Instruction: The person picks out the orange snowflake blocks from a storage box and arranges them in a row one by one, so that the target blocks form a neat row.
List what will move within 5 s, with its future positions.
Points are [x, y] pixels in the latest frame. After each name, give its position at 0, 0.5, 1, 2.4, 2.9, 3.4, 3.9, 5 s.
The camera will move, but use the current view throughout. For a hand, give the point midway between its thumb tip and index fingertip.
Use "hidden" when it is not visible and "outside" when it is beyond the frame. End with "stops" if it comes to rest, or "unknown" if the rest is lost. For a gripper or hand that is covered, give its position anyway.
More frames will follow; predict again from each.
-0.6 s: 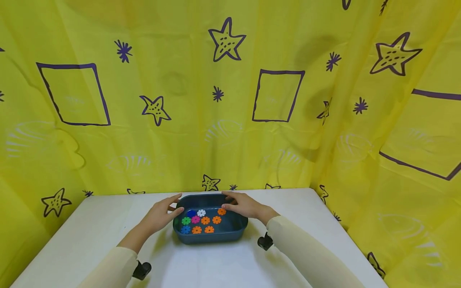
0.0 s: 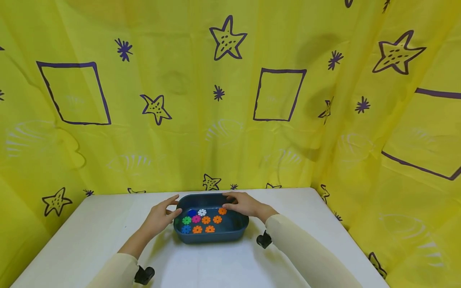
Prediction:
left hand: [185, 203] [181, 207] [180, 211] stops

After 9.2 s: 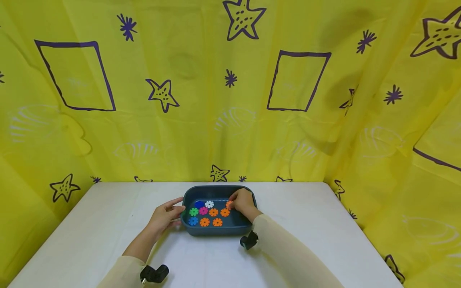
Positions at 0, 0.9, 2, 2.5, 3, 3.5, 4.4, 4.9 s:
orange snowflake block: [230, 205] [229, 203] [234, 199] [238, 197] [243, 196] [249, 193] [257, 193] [261, 194]
right hand: [234, 204] [235, 202] [240, 198] [245, 196] [250, 195] [255, 193] [263, 192] [267, 194]

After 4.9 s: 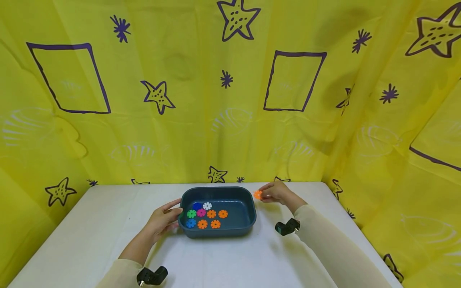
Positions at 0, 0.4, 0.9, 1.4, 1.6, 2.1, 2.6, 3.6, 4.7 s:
orange snowflake block: [259, 195] [263, 196] [264, 199] [265, 202] stops
right hand: [265, 194] [269, 196] [271, 199] [272, 201] [272, 201] [273, 202] [272, 203] [262, 195] [238, 202]

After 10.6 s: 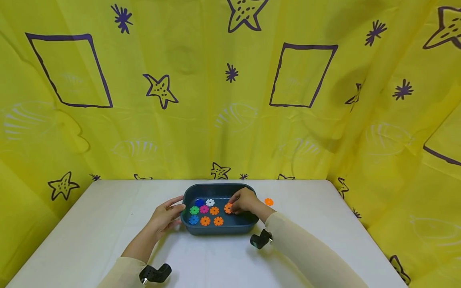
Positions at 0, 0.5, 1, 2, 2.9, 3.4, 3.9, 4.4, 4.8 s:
orange snowflake block: [228, 208] [230, 208] [233, 206] [239, 203] [247, 197] [251, 196] [256, 195] [260, 195] [264, 195]
right hand: [235, 208] [236, 206] [239, 205] [245, 202] [254, 196] [257, 194] [261, 194] [267, 194] [270, 194]

